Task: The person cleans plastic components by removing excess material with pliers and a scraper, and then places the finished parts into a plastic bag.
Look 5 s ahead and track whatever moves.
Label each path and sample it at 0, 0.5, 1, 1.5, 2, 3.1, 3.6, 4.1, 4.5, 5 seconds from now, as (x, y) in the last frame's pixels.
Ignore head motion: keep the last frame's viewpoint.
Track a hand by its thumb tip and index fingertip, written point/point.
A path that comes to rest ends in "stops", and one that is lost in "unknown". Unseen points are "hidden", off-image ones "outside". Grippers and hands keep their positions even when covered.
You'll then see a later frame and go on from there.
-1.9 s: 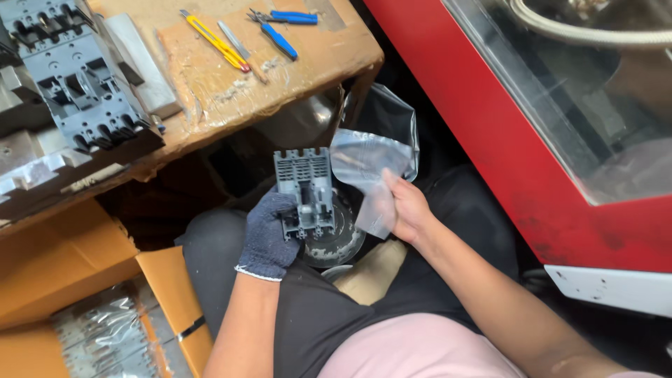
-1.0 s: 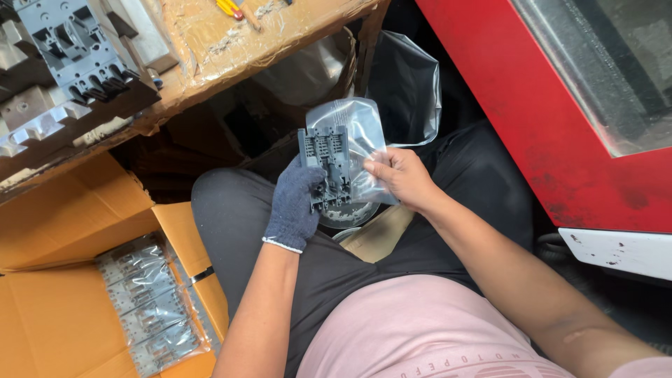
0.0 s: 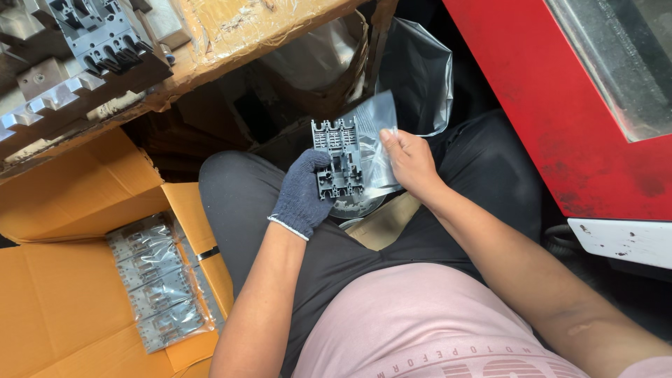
gray plastic breaker housing: (338, 160) (384, 204) (376, 191) (365, 177) (358, 170) (372, 178) (367, 197) (366, 204) (271, 244) (179, 366)
small clear plastic bag: (372, 142) (398, 131) (396, 128) (363, 129) (359, 117) (374, 164) (367, 194) (366, 200) (269, 241) (179, 366)
left hand: (325, 156)/(337, 147) (367, 198)/(377, 157) (365, 186)/(374, 146) (355, 171)/(362, 144) (352, 161)/(349, 143) (371, 182)/(349, 141) (344, 161)/(354, 149) (342, 182)/(339, 157) (290, 234)/(265, 207) outside/(161, 367)
right hand: (382, 133)/(388, 154) (424, 111)/(408, 128) (424, 113)/(406, 120) (398, 128)/(376, 146) (372, 157)/(379, 153) (387, 145)/(396, 147) (379, 141)/(370, 145) (377, 192)/(345, 189) (300, 257)/(268, 214) (296, 205)/(294, 191)

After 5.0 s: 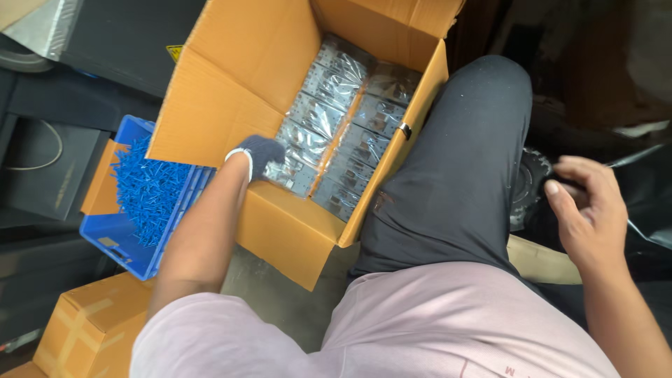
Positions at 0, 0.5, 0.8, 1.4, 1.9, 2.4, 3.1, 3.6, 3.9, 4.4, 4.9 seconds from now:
gray plastic breaker housing: (291, 171) (297, 175) (317, 156) (317, 156) (317, 156) (317, 156) (317, 156) hidden hidden hidden hidden
small clear plastic bag: (291, 171) (297, 175) (317, 156) (317, 156) (317, 156) (317, 156) (317, 156) hidden hidden hidden hidden
orange cardboard divider sheet: hidden hidden hidden hidden (652, 93) outside (296, 54) (345, 97) (337, 119) (343, 123) (348, 114)
left hand: (268, 164)/(283, 159) (279, 152)/(277, 152) (413, 109)/(406, 79) (530, 112)/(540, 85) (591, 116)/(643, 39) (584, 110)/(652, 91) (278, 44)/(267, 53) (387, 103)/(373, 65) (388, 122)/(387, 86) (401, 131)/(393, 99) (426, 89)/(429, 63)
right hand: (547, 183)/(557, 172) (558, 190)/(566, 181) (552, 144)/(548, 141) (517, 32)/(526, 23) outside outside (648, 197)/(636, 189) (622, 220)/(614, 216) (618, 220)/(612, 220) (623, 226)/(615, 225) (606, 225)/(604, 222)

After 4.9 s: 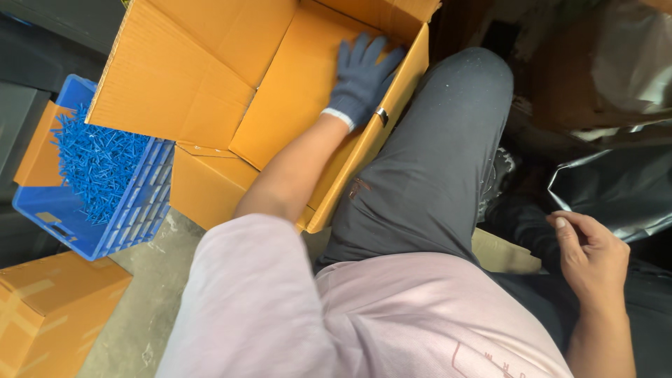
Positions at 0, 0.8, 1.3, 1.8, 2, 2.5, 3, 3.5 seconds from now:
orange cardboard divider sheet: (310, 94) (305, 107) (322, 110) (315, 97) (311, 96) (412, 70) stops
left hand: (394, 75)/(398, 49) (379, 76)/(360, 53) (362, 67)/(314, 15) (325, 195)/(310, 136) (316, 191)/(306, 128) (592, 190)/(613, 154) (663, 276)/(666, 253) (663, 281)/(637, 254)
right hand: (559, 219)/(557, 216) (563, 225)/(564, 222) (553, 229)/(555, 223) (541, 224)/(544, 219) (557, 216)/(559, 213) (554, 244)/(554, 235) (568, 257)/(564, 248) outside/(660, 338)

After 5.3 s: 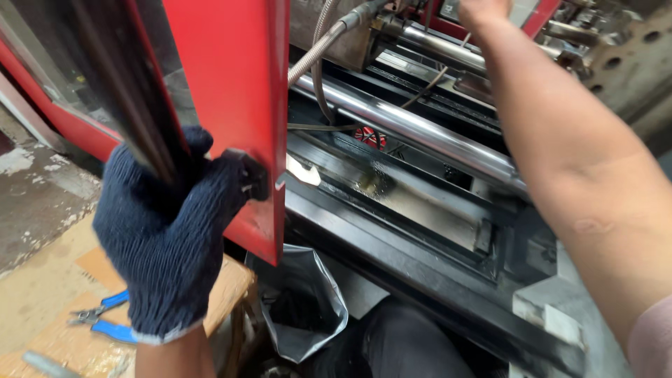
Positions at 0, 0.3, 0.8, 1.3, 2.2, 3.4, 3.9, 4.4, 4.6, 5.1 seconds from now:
red sliding machine door with window: (168, 94) (170, 81) (191, 176) (289, 297) (339, 298) stops
gray plastic breaker housing: hidden hidden (440, 125) outside outside outside outside outside outside outside
blue-handled cutting pliers: (109, 316) (109, 316) (109, 316) (109, 316) (109, 316) outside outside (306, 370) (318, 377) outside
left hand: (229, 161)/(195, 140) (224, 158)/(188, 135) (203, 163)/(190, 151) outside/(408, 358) outside outside outside outside outside outside
right hand: outside (422, 3)/(424, 8) (438, 157)/(426, 146) outside (121, 353)/(110, 305) outside outside outside outside outside

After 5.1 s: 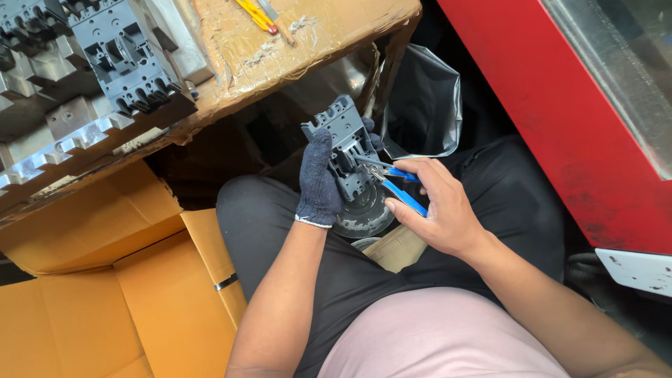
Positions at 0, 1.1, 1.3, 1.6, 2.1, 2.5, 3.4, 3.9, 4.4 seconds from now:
gray plastic breaker housing: (344, 147) (312, 130) (328, 133) (324, 141) (299, 127) (257, 23) (282, 12) (275, 10) (357, 96)
blue-handled cutting pliers: (395, 184) (416, 116) (349, 18) outside stops
metal file with wooden handle: (275, 19) (275, 19) (275, 19) (268, 28) (298, 35) (327, 70) (306, 61) (299, 51) (407, 62)
left hand: (322, 133)/(348, 111) (309, 118)/(305, 94) (317, 120)/(312, 97) (323, 127)/(323, 114) (300, 116)/(299, 101) (276, 24)/(268, 2) (293, 21)/outside (286, 14)/outside (348, 93)/(334, 62)
right hand: (390, 204)/(396, 164) (418, 106)/(408, 114) (334, 34)/(350, 5) (282, 30)/(290, 14) (322, 49)/(314, 51) (350, 91)/(336, 87) (310, 64)/(307, 81) (307, 57)/(308, 76) (403, 83)/(396, 91)

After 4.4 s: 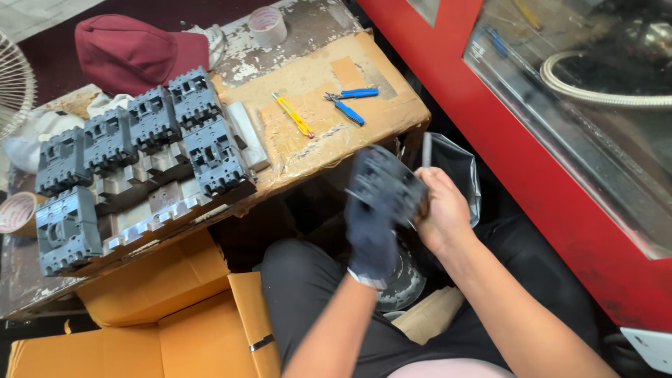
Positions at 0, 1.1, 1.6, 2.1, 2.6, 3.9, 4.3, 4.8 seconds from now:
gray plastic breaker housing: (386, 186) (326, 121) (320, 116) (322, 123) (345, 217) (401, 243) (389, 237) (375, 225)
metal file with wooden handle: (426, 160) (345, 154) (339, 145) (373, 185) (321, 146) (324, 135) stops
yellow utility knife: (294, 116) (294, 116) (294, 116) (294, 116) (294, 116) (426, 212) (425, 245) (400, 254)
left hand: (379, 188)/(368, 164) (332, 126)/(324, 106) (326, 122)/(317, 99) (330, 127)/(316, 101) (344, 203)/(347, 195) (379, 211)/(403, 204) (357, 210)/(392, 212) (349, 206)/(379, 203)
right hand: (424, 173)/(419, 180) (360, 167)/(358, 181) (343, 153)/(343, 166) (385, 195)/(382, 208) (344, 149)/(340, 136) (409, 221)/(411, 214) (411, 257)/(410, 238) (400, 256)/(406, 257)

